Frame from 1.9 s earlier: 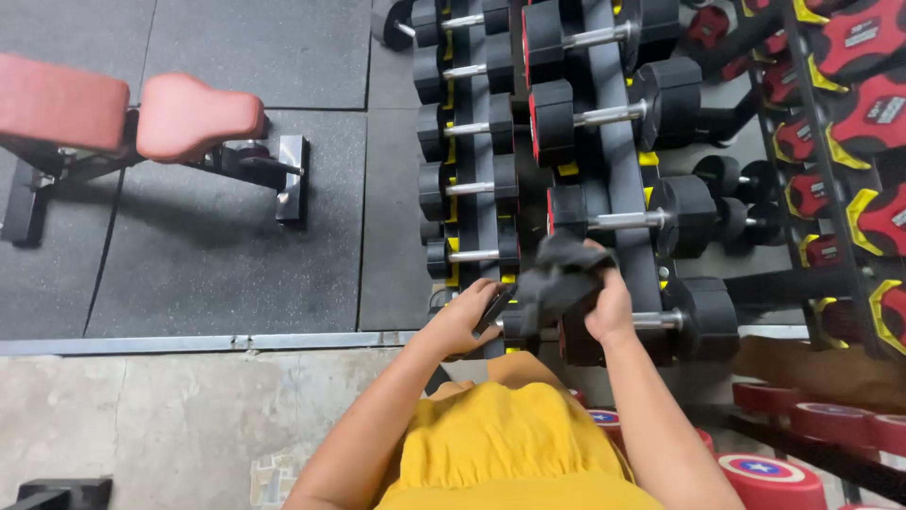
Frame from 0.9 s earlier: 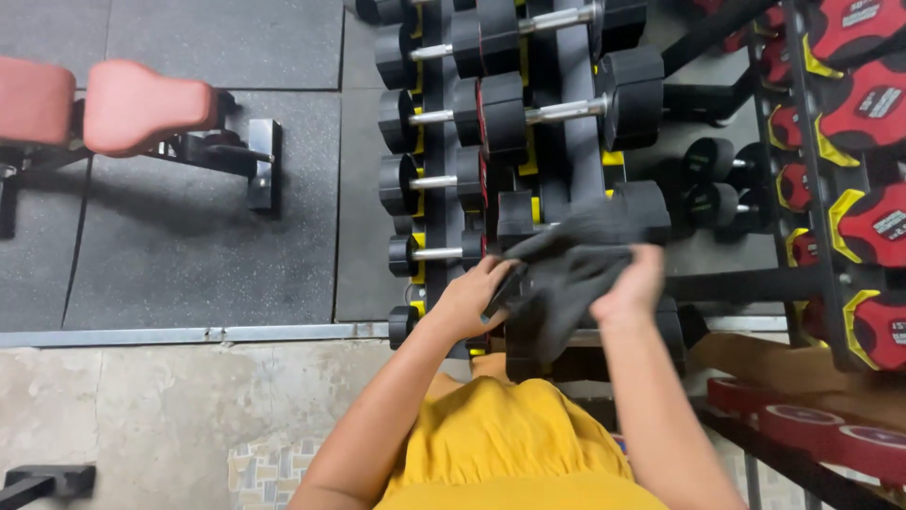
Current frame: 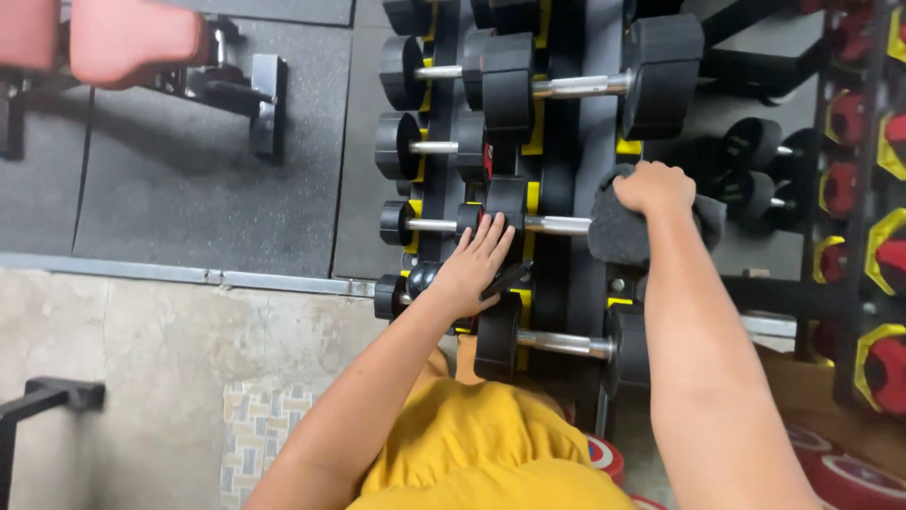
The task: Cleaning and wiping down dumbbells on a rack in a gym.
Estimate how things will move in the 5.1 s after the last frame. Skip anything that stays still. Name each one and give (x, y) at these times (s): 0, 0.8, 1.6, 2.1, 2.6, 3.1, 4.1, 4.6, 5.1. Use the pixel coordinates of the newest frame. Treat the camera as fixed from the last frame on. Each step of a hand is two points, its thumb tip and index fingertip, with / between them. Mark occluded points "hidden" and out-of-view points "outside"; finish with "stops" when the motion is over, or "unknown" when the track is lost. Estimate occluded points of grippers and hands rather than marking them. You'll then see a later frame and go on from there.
dark grey cleaning cloth: (630, 227) (634, 210) (610, 236) (602, 238) (601, 216) (607, 253) (665, 243) (652, 205) (655, 232)
black spray bottle: (474, 280) (460, 277) (461, 283) (446, 288) (457, 279) (474, 268) (485, 278) (471, 280) (462, 288)
left hand: (494, 299)/(511, 228) (498, 289)/(507, 222) (497, 296)/(505, 227) (487, 308)/(499, 235) (494, 296)/(505, 225) (510, 280)/(516, 212) (515, 290)/(526, 221) (513, 295)/(524, 222) (502, 306)/(513, 232)
right hand: (619, 179)/(641, 171) (608, 221)/(630, 185) (597, 201)/(621, 173) (593, 195)/(611, 191) (594, 206)/(628, 174) (619, 278)/(620, 255) (704, 192)/(721, 213) (629, 188)/(663, 172) (676, 174)/(696, 187)

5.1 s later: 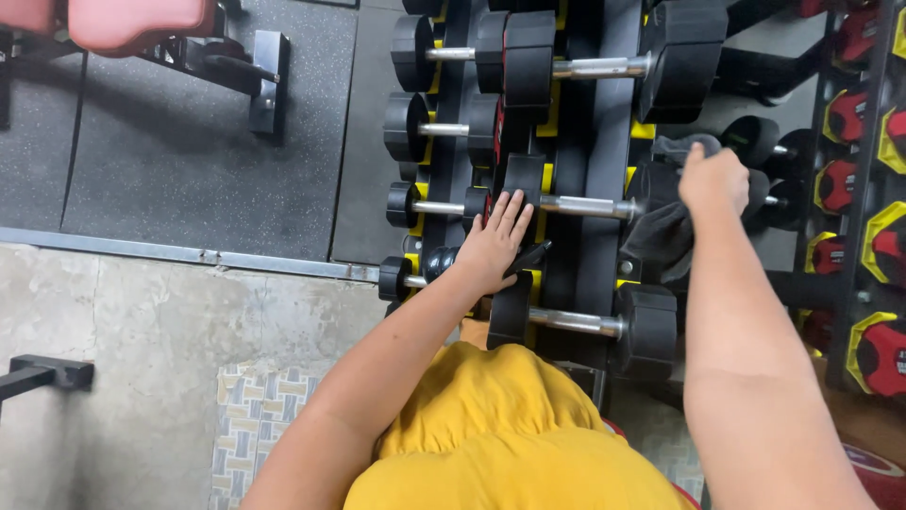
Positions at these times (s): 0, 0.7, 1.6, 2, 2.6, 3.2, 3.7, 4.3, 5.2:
dark grey cleaning cloth: (671, 210) (667, 204) (672, 210) (617, 217) (617, 216) (591, 193) (471, 222) (454, 226) (456, 232)
black spray bottle: (474, 261) (491, 259) (505, 264) (497, 264) (457, 280) (485, 252) (426, 284) (441, 254) (441, 247)
black dumbbell with red end and chrome handle: (589, 207) (589, 207) (589, 207) (589, 207) (589, 207) (589, 207) (589, 207) (565, 208) (556, 217)
left hand: (515, 281)/(528, 204) (528, 275)/(541, 203) (524, 280)/(542, 208) (519, 284)/(542, 213) (495, 302)/(513, 226) (506, 262)/(528, 199) (449, 281)/(477, 221) (445, 267)/(459, 206) (450, 261)/(460, 199)
right hand: (696, 149)/(715, 164) (641, 202)/(675, 184) (674, 212)/(703, 187) (589, 236)/(605, 199) (545, 245)/(555, 224) (563, 217)/(567, 195) (488, 266)/(474, 226) (552, 224)/(549, 195) (538, 231)/(541, 223)

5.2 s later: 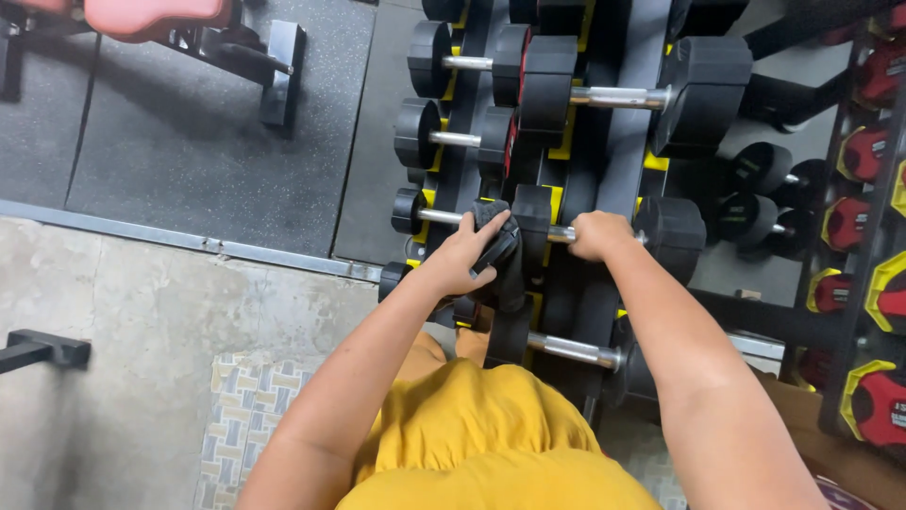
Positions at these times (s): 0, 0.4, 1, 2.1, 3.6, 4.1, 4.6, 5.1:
dark grey cleaning cloth: (501, 244) (524, 248) (527, 251) (576, 221) (553, 222) (548, 243) (574, 240) (622, 312)
black spray bottle: (484, 258) (493, 255) (481, 266) (475, 279) (478, 287) (429, 320) (485, 305) (511, 312)
black dumbbell with red end and chrome handle: (600, 237) (605, 253) (610, 248) (632, 270) stops
left hand: (491, 273)/(509, 211) (499, 272)/(517, 206) (498, 270)/(510, 209) (487, 294)/(500, 247) (491, 300)/(505, 255) (439, 336)/(448, 284) (495, 321)/(511, 276) (524, 327)/(552, 285)
right hand: (575, 247)/(578, 239) (577, 272)/(587, 271) (586, 266)/(584, 232) (535, 246)/(561, 199) (532, 238)/(566, 193) (541, 180)/(555, 188) (542, 276)/(552, 231) (633, 323)/(631, 306)

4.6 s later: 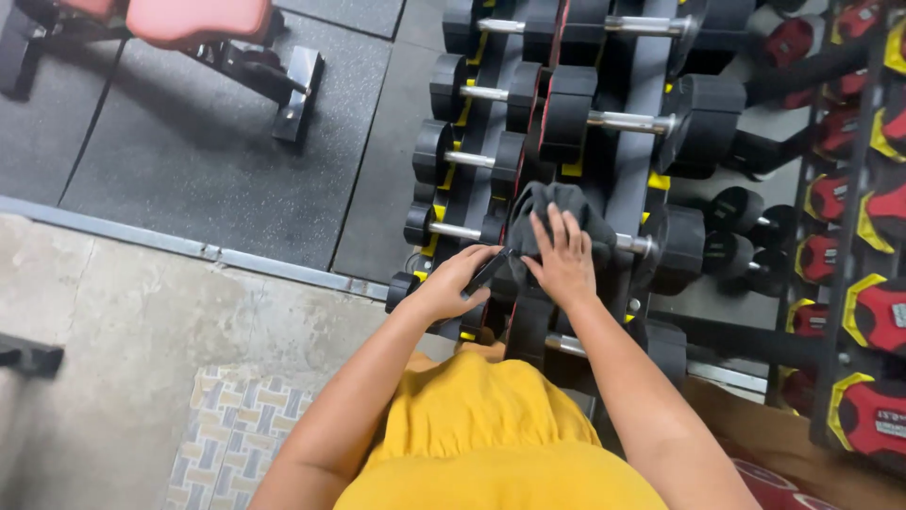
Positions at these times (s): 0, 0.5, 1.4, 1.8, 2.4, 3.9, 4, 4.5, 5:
dark grey cleaning cloth: (555, 224) (595, 296) (673, 251) (681, 233) (671, 246) (684, 251) (683, 259) (687, 262) (634, 307)
black spray bottle: (478, 278) (501, 287) (505, 299) (508, 287) (520, 280) (517, 292) (514, 294) (522, 298) (504, 305)
left hand: (488, 293)/(502, 249) (513, 302)/(539, 260) (525, 321)/(550, 264) (532, 307)/(552, 254) (538, 298)/(556, 243) (536, 311)/(561, 257) (536, 313)/(561, 258) (538, 318)/(565, 265) (504, 321)/(531, 274)
right hand: (525, 259)/(535, 215) (605, 305)/(602, 291) (630, 230)/(668, 216) (647, 223)/(673, 203) (642, 280)/(669, 256) (662, 297)/(664, 272) (671, 301)/(667, 283) (640, 286)/(710, 253) (609, 317)/(621, 294)

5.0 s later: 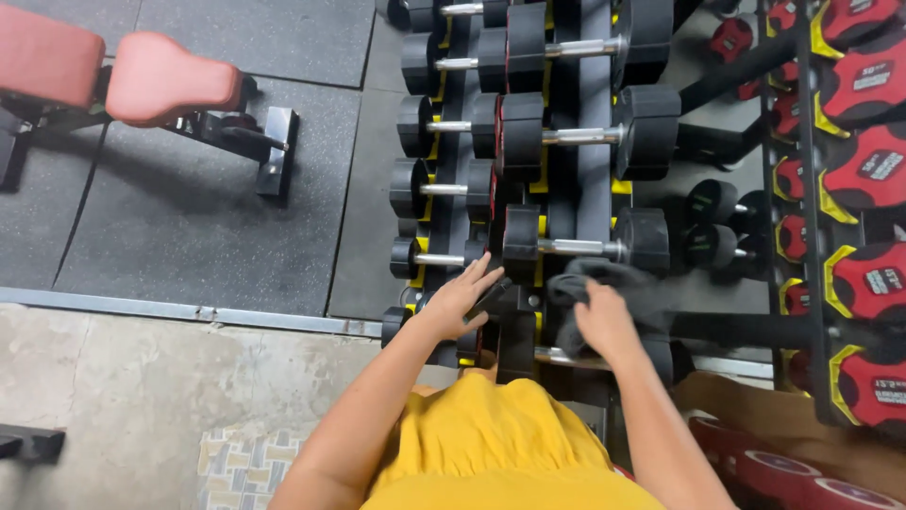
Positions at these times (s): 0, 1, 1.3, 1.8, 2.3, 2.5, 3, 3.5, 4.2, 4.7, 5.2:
dark grey cleaning cloth: (602, 290) (452, 321) (436, 324) (418, 335) (389, 303) (386, 285) (338, 286) (270, 268) (233, 249) (270, 249) (359, 247)
black spray bottle: (481, 302) (349, 362) (288, 377) (226, 386) (233, 389) (256, 365) (296, 324) (208, 306) (210, 279) (211, 273) (252, 260)
left hand: (483, 318)/(501, 269) (367, 375)/(352, 328) (300, 389)/(284, 345) (241, 386)/(226, 351) (247, 392)/(230, 356) (272, 370)/(251, 331) (319, 335)/(279, 267) (252, 319)/(246, 253) (227, 291)/(224, 238) (227, 294)/(217, 226) (256, 282)/(264, 217)
right hand: (581, 303)/(588, 281) (488, 308)/(471, 299) (470, 311)/(456, 303) (451, 318)/(440, 303) (419, 298)/(408, 287) (411, 284)/(401, 275) (360, 276)/(349, 265) (250, 280)/(269, 252) (204, 263)/(214, 241) (299, 216)/(277, 219) (404, 225)/(380, 208)

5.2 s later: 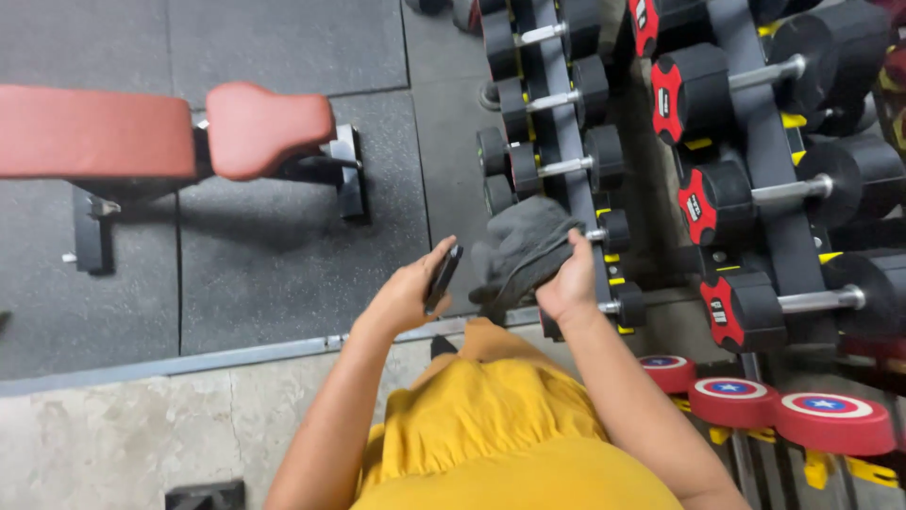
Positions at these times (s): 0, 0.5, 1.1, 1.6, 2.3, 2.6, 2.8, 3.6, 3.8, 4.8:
dark grey cleaning cloth: (524, 255) (593, 227) (598, 186) (564, 164) (574, 133) (578, 139) (607, 140) (672, 142) (672, 144) (654, 120)
black spray bottle: (442, 279) (499, 242) (530, 166) (502, 126) (525, 100) (525, 108) (530, 107) (588, 123) (592, 123) (552, 124)
left hand: (445, 300)/(452, 236) (501, 258)/(513, 204) (531, 188)/(547, 148) (499, 146)/(527, 109) (521, 119)/(559, 91) (519, 125)/(558, 97) (531, 121)/(560, 96) (609, 127)/(612, 100) (615, 123)/(610, 106) (558, 136)/(572, 92)
right hand: (572, 228)/(542, 214) (648, 209)/(615, 189) (617, 176)/(617, 164) (576, 176)/(572, 164) (592, 135)/(582, 119) (594, 141)/(591, 126) (633, 149)/(636, 132) (684, 143)/(703, 130) (684, 143)/(700, 128) (711, 55)/(739, 72)

